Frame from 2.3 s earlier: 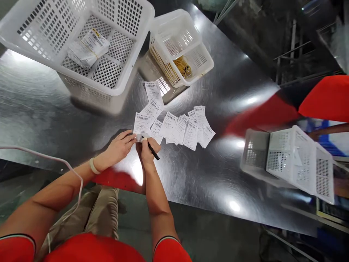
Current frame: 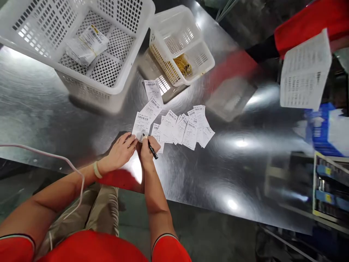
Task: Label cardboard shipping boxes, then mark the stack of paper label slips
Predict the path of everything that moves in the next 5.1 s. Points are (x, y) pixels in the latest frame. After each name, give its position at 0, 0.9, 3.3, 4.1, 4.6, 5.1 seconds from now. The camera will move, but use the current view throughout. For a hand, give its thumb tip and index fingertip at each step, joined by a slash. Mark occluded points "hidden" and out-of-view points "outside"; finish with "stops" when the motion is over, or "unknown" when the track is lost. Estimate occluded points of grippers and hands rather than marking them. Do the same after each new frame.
black marker pen: (152, 149) (154, 156) (151, 147) (164, 144) (148, 144) (147, 143)
white paper label slip: (141, 127) (146, 130) (157, 130) hidden hidden hidden
white paper label slip: (152, 110) (152, 110) (142, 124) (154, 130) stops
white paper label slip: (153, 90) (153, 90) (153, 90) (142, 110) (138, 120) (138, 120)
left hand: (132, 147)/(138, 141) (132, 147)/(138, 144) (131, 143)/(137, 137) (134, 125)/(139, 123) (126, 137)/(134, 135) (127, 138)/(134, 135)
right hand: (146, 136)/(143, 146) (148, 139)/(144, 148) (147, 135)/(145, 146) (161, 133)/(155, 137) (141, 130)/(140, 141) (141, 130)/(140, 142)

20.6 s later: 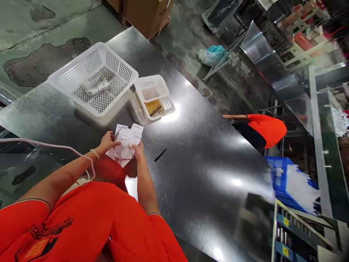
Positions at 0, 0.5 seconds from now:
left hand: (121, 143)/(114, 133) (125, 151)/(123, 146)

